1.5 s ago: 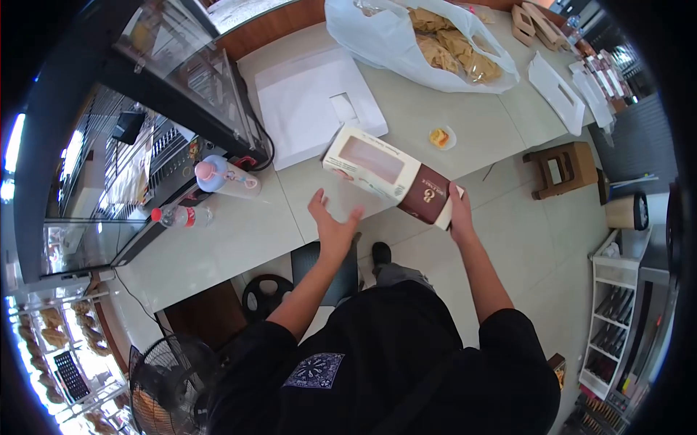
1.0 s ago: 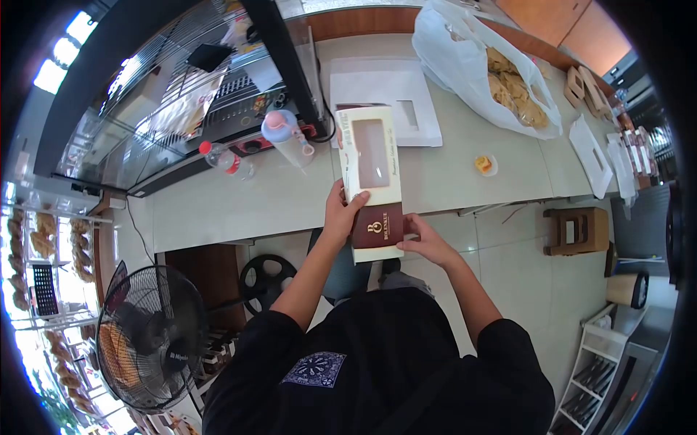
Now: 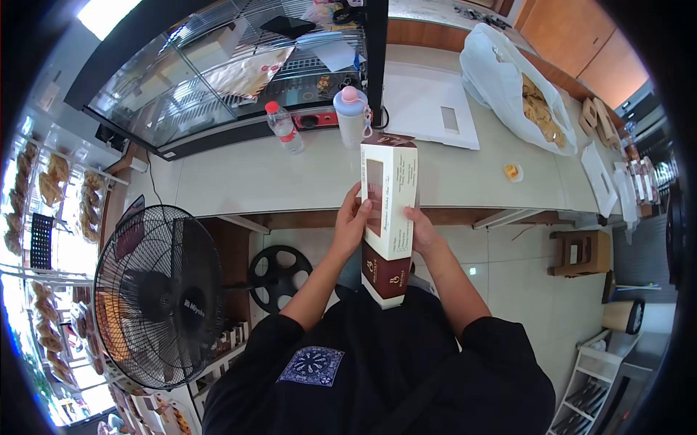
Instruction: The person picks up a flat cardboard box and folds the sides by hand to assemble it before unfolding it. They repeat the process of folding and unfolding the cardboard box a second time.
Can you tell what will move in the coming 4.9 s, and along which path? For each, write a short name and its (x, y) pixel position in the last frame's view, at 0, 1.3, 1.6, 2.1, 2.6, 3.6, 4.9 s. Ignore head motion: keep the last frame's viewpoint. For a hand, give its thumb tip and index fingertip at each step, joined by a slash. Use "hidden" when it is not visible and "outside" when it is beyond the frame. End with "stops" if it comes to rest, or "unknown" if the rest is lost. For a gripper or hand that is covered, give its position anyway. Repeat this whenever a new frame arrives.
cream and maroon window box: (388, 220) (388, 225) (391, 240) (404, 209) (415, 214) (422, 244) (534, 227)
left hand: (366, 200)/(360, 182) (365, 219)/(354, 199) (362, 212)/(342, 161) (346, 198)/(328, 177) (336, 201)/(328, 180) (341, 211)/(345, 185) (437, 177)/(429, 164)
right hand: (403, 210)/(380, 198) (392, 217)/(403, 187) (390, 238)/(386, 201) (483, 207)/(486, 180) (473, 226)/(490, 190) (489, 252)/(479, 237) (542, 257)/(532, 257)

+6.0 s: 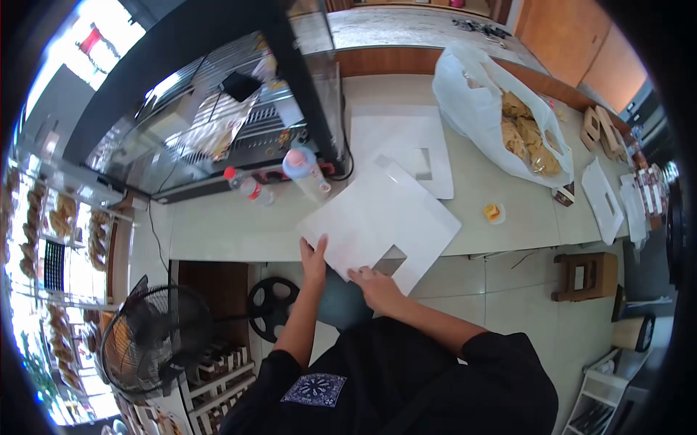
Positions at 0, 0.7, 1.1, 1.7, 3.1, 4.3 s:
cream and maroon window box with white inside: (379, 228) (351, 270) (342, 299) (360, 287) (343, 268) (352, 280)
left hand: (323, 238)/(314, 233) (297, 294)/(300, 287) (295, 311)/(301, 308) (291, 296)/(290, 292) (279, 284)/(276, 275) (281, 279)/(279, 276)
right hand: (365, 286)/(356, 269) (309, 274)/(323, 274) (315, 295)/(326, 295) (304, 302)/(305, 297) (300, 284)/(296, 280) (290, 286)/(284, 282)

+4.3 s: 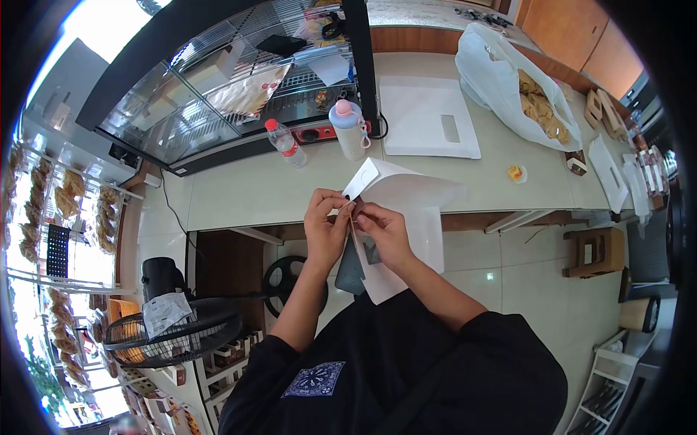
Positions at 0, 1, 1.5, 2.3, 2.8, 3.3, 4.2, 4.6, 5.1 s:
cream and maroon window box with white inside: (405, 223) (425, 217) (421, 219) (432, 239) (421, 231) (400, 226) (382, 229) (383, 229) (396, 221)
left hand: (353, 205)/(350, 203) (371, 203)/(375, 200) (374, 214)/(377, 206) (365, 222)/(353, 227) (384, 250)/(376, 214) (359, 224)/(353, 224) (354, 219)/(353, 212) (347, 221)/(348, 217) (344, 211)/(347, 204)
right hand: (361, 213)/(354, 211) (385, 210)/(382, 204) (383, 211)/(383, 202) (365, 224)/(362, 219) (384, 211)/(386, 199) (355, 249)/(361, 251) (359, 234)/(350, 227) (357, 230)/(351, 230) (357, 218)/(351, 212)

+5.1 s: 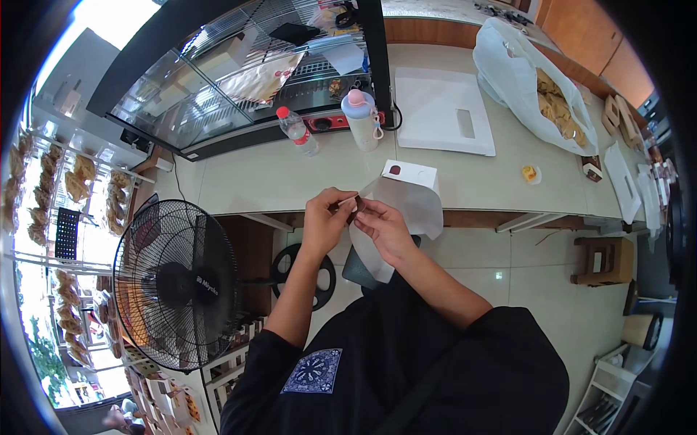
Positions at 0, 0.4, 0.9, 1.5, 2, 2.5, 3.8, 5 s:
cream and maroon window box with white inside: (403, 215) (411, 201) (409, 194) (417, 195) (416, 195) (416, 168) (440, 226) (393, 226)
left hand: (351, 202)/(354, 196) (361, 203)/(357, 187) (350, 193)/(347, 183) (351, 190)/(351, 183) (356, 186)/(356, 182) (380, 174)/(367, 147) (378, 207)/(376, 208) (383, 219)/(388, 188)
right hand: (363, 210)/(358, 204) (367, 197)/(366, 194) (358, 189)/(353, 188) (359, 193)/(361, 200) (363, 188)/(363, 187) (389, 217)/(395, 209) (388, 211)/(389, 201) (393, 190)/(382, 179)

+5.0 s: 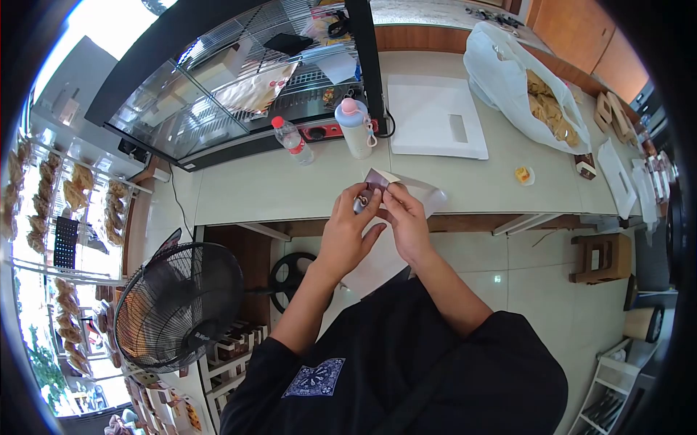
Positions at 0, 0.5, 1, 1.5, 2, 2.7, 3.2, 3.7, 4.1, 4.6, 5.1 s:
cream and maroon window box with white inside: (388, 231) (396, 222) (396, 219) (397, 216) (413, 233) (388, 198) (390, 221) (388, 222) (394, 226) (403, 235) (399, 202)
left hand: (378, 224)/(382, 193) (385, 230)/(371, 187) (351, 211)/(351, 207) (344, 222)/(346, 214) (335, 219)/(338, 216) (339, 227)/(336, 202) (327, 210)/(328, 210) (330, 204)/(329, 203) (337, 213)/(337, 209) (333, 217)/(332, 211) (327, 201)/(323, 202)
right hand: (387, 196)/(376, 185) (362, 227)/(359, 216) (370, 213)/(378, 202) (361, 219)/(370, 198) (376, 223)/(358, 209) (352, 200)/(352, 189) (336, 226)/(335, 223) (344, 215)/(340, 216) (343, 208)/(342, 210) (340, 215)/(343, 214) (396, 252)/(401, 239)

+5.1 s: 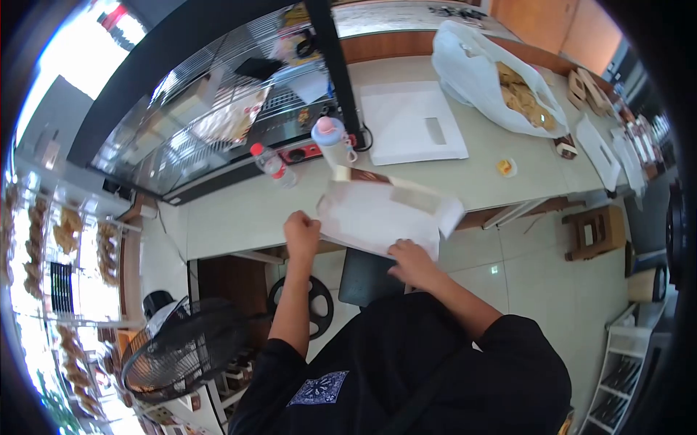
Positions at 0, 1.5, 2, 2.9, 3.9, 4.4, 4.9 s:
cream and maroon window box with white inside: (386, 214) (432, 354) (518, 365) (612, 294) (666, 209) (653, 151) hidden
left hand: (315, 222)/(311, 224) (425, 316)/(415, 316) (539, 333)/(532, 329) (619, 282)/(613, 281) (661, 184)/(660, 185) (661, 158)/(659, 155) (655, 205)/(654, 201)
right hand: (389, 264)/(393, 251) (470, 375)/(463, 383) (525, 393)/(512, 393) (617, 322)/(612, 327) (653, 272)/(647, 276) (641, 268)/(635, 273) (624, 273)/(617, 276)

